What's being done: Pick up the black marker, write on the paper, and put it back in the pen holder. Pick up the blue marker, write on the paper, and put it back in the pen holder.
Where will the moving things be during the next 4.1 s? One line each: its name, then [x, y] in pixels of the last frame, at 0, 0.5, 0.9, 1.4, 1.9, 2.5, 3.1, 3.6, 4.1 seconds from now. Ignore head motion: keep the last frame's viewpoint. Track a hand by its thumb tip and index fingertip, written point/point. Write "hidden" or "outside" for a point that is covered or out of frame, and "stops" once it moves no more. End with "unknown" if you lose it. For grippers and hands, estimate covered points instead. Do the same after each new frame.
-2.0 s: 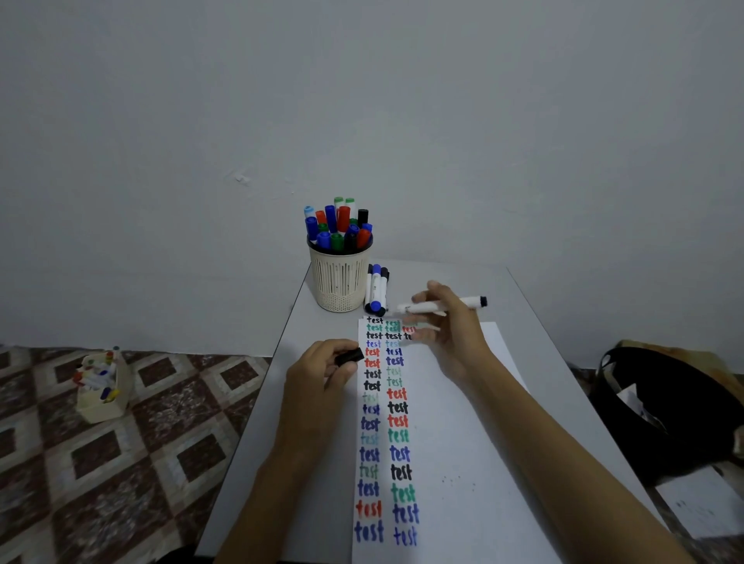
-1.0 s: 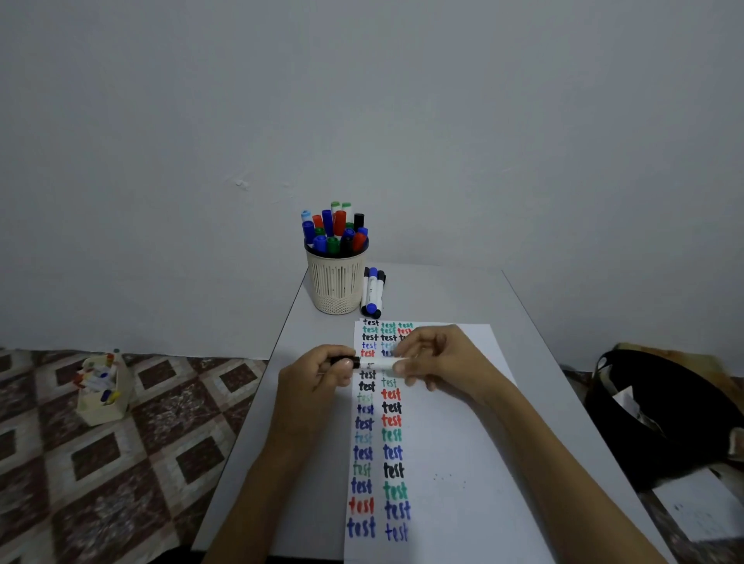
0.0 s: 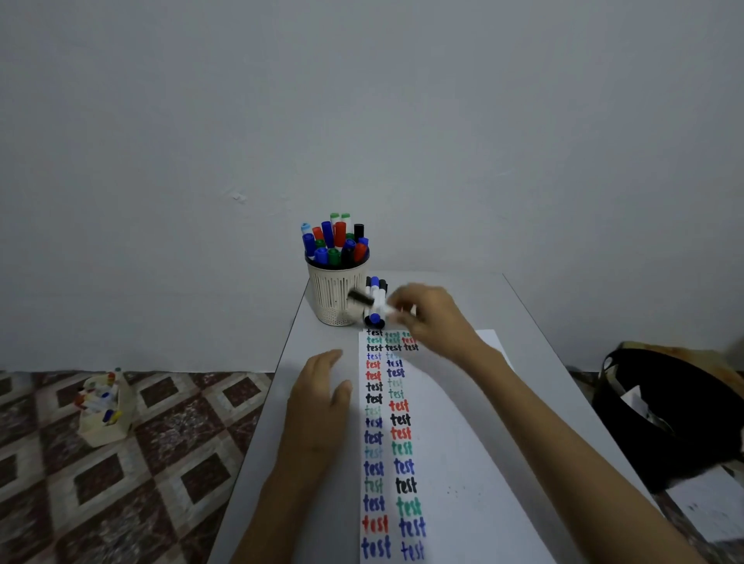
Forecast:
black marker: [387, 309] [337, 206] [338, 245] stops
blue marker: [374, 294] [374, 294] [374, 294] [382, 294] [376, 354] [378, 356] [447, 314] [437, 320] [432, 320]
left hand: [344, 377]/[341, 348] [349, 382]/[355, 366] [351, 382]/[355, 366] [349, 381]/[354, 366] [374, 368]/[374, 355] [374, 370]/[378, 360] [360, 388]/[375, 382] stops
right hand: [389, 313]/[388, 307] [337, 201]/[343, 152] [386, 247]/[376, 228] [380, 294]/[380, 286] [380, 321]/[378, 343] [364, 344]/[372, 352] [406, 319]/[429, 320] [404, 335]/[420, 332] [404, 338]/[417, 333]

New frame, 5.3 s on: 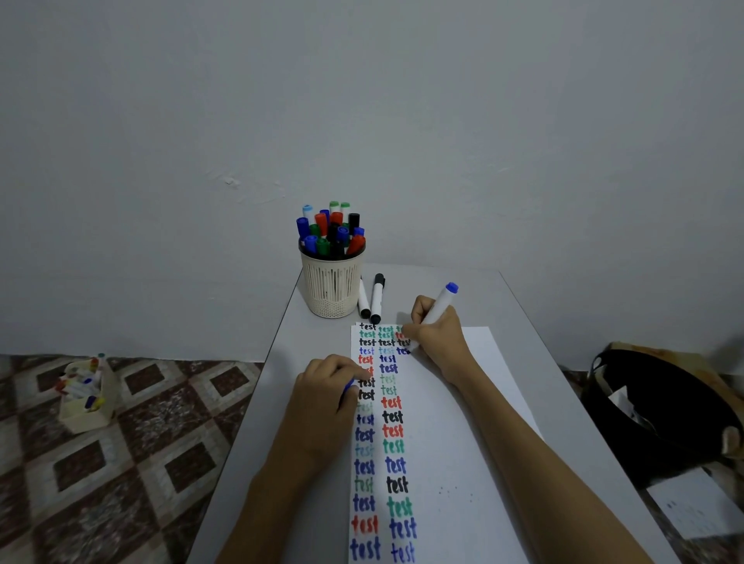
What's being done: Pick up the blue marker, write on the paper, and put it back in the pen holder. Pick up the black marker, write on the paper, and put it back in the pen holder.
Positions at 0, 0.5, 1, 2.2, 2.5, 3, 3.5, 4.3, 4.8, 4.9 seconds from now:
blue marker: [434, 314] [434, 314] [445, 314] [367, 351] [363, 358] [360, 354] [390, 237] [337, 227] stops
black marker: [377, 298] [377, 298] [377, 298] [377, 298] [377, 298] [377, 298] [377, 298] [377, 298] [389, 294] [406, 283]
left hand: [351, 384]/[366, 377] [350, 382]/[365, 376] [343, 381]/[346, 369] [329, 356]/[334, 343] [328, 361]/[335, 350] [331, 357]/[335, 346] [365, 377]/[360, 354] [363, 378]/[361, 366] stops
right hand: [402, 331]/[418, 328] [407, 326]/[420, 326] [405, 308]/[422, 309] [379, 353]/[375, 340] [366, 359]/[358, 355] [359, 359]/[354, 352] [392, 224]/[404, 190] [392, 242]/[375, 216] [391, 299]/[389, 287] [398, 291]/[402, 282]

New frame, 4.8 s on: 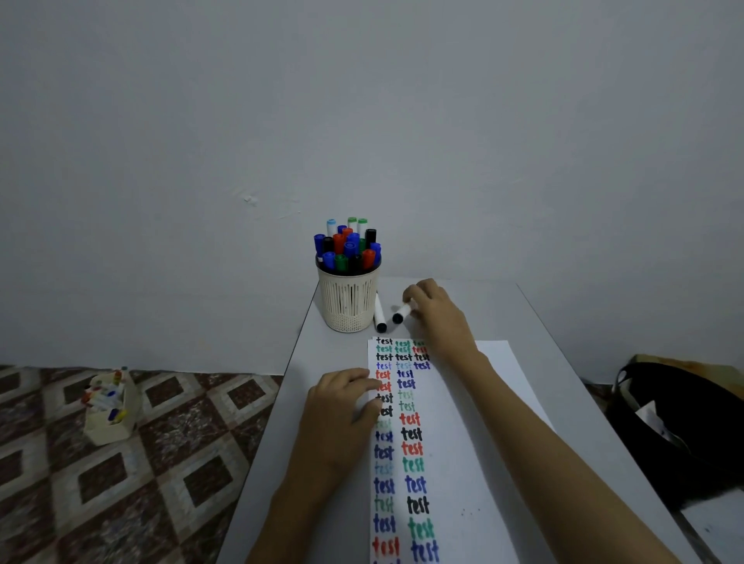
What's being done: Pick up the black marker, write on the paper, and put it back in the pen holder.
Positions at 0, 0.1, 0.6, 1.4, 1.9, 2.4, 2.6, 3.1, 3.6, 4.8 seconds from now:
black marker: [406, 309] [423, 298] [394, 360] [460, 328] [462, 336] [452, 341] [457, 340] [456, 338] [458, 338] [477, 337]
right hand: [407, 313]/[405, 301] [414, 305]/[418, 296] [370, 363]/[378, 363] [434, 317]/[445, 323] [428, 353]/[444, 346] [416, 352]/[434, 352] [421, 351]/[439, 349] [419, 351]/[438, 350] [424, 351]/[442, 350] [435, 332]/[458, 333]

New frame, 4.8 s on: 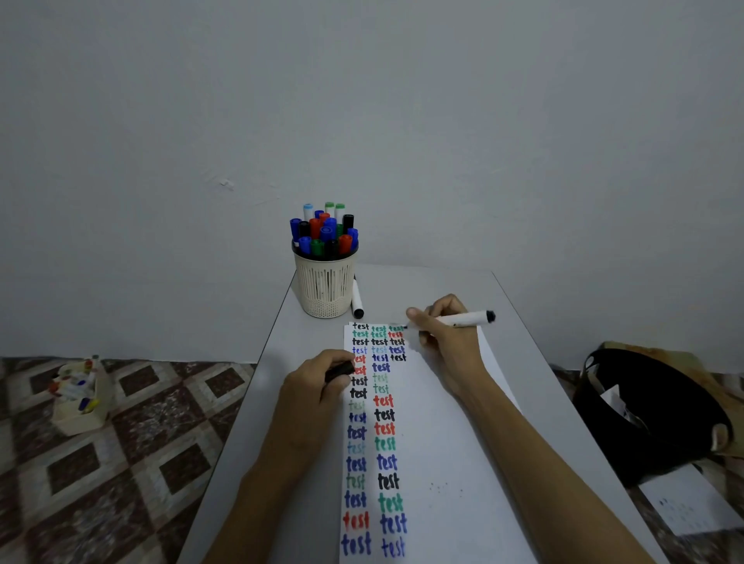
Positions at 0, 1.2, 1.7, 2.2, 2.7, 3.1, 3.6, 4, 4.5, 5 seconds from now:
black marker: [450, 321] [366, 358] [364, 362] [370, 312] [347, 187] [331, 224] [343, 220] stops
black marker: [357, 299] [357, 299] [357, 299] [357, 299] [357, 299] [357, 299] [354, 301] [411, 286] [365, 341] [366, 343]
left hand: [344, 371]/[353, 356] [336, 366]/[340, 354] [337, 365]/[341, 352] [348, 362]/[333, 330] [354, 374]/[357, 358] [355, 375]/[355, 360] [353, 377]/[354, 360] [355, 373]/[351, 350] [354, 363]/[358, 359] [357, 365]/[360, 355]
right hand: [410, 316]/[432, 318] [367, 359]/[364, 351] [366, 363]/[367, 361] [362, 313]/[356, 298] [345, 184]/[354, 142] [339, 212]/[326, 191] [346, 313]/[359, 292] [439, 254]/[429, 269] [344, 352]/[348, 350] [344, 353]/[349, 351]

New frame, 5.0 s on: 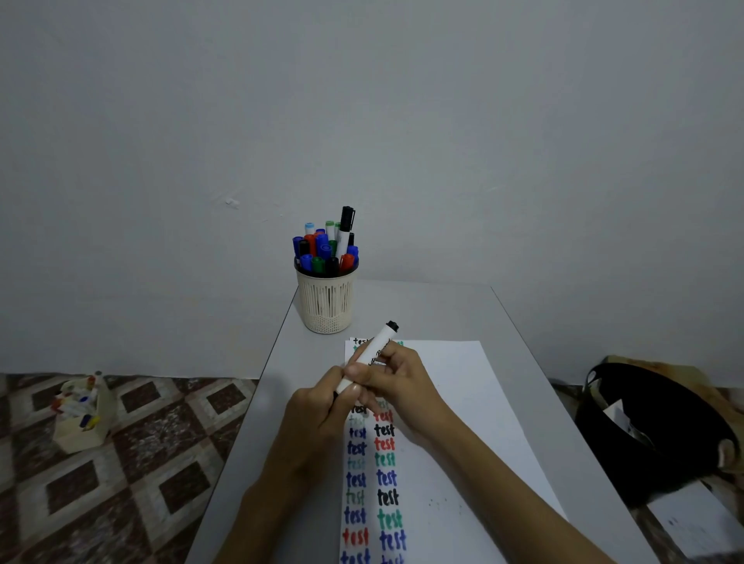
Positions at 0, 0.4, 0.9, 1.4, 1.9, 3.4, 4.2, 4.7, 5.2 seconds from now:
black marker: [365, 358] [371, 356] [446, 340] [428, 341] [424, 342] [429, 339] [428, 338] [425, 340] [384, 365]
left hand: [357, 380]/[360, 370] [367, 382]/[364, 381] [350, 401]/[361, 372] [354, 397]/[363, 390] [354, 399]/[363, 388] [349, 399]/[363, 388] [351, 397]/[363, 388] [353, 382]/[359, 362] [349, 379]/[353, 367]
right hand: [344, 368]/[349, 366] [357, 356]/[363, 355] [404, 337]/[419, 340] [389, 358]/[405, 357] [391, 361]/[407, 359] [396, 363]/[411, 358] [397, 361]/[414, 357] [418, 317]/[415, 330] [383, 343]/[399, 352]

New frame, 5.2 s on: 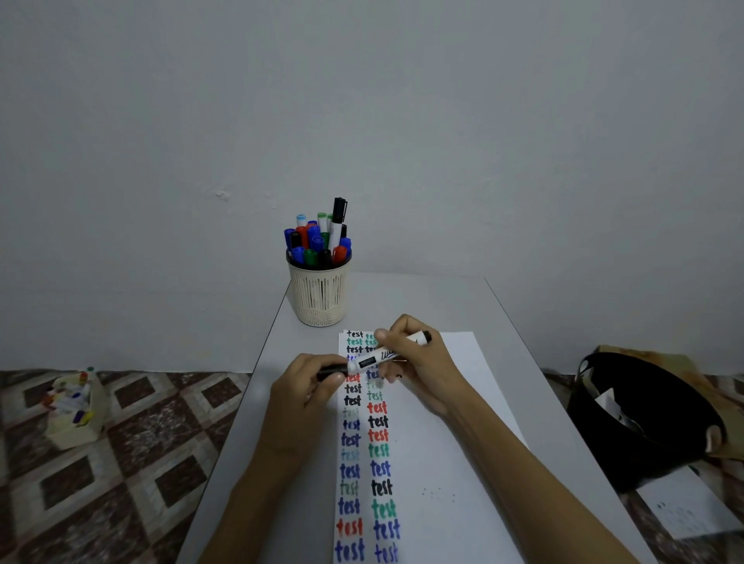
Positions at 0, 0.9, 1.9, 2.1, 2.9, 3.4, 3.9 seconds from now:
black marker: [377, 357] [361, 380] [349, 186] [323, 218] [325, 243] stops
left hand: [343, 372]/[346, 360] [341, 371]/[342, 376] [347, 390]/[339, 376] [346, 384]/[341, 358] [344, 403]/[350, 378] outside/[351, 481] outside/[356, 499]
right hand: [376, 335]/[392, 344] [360, 380]/[355, 381] [355, 181]/[381, 129] [324, 217]/[325, 184] [481, 399]/[486, 353] outside/[539, 464] outside/[542, 545]

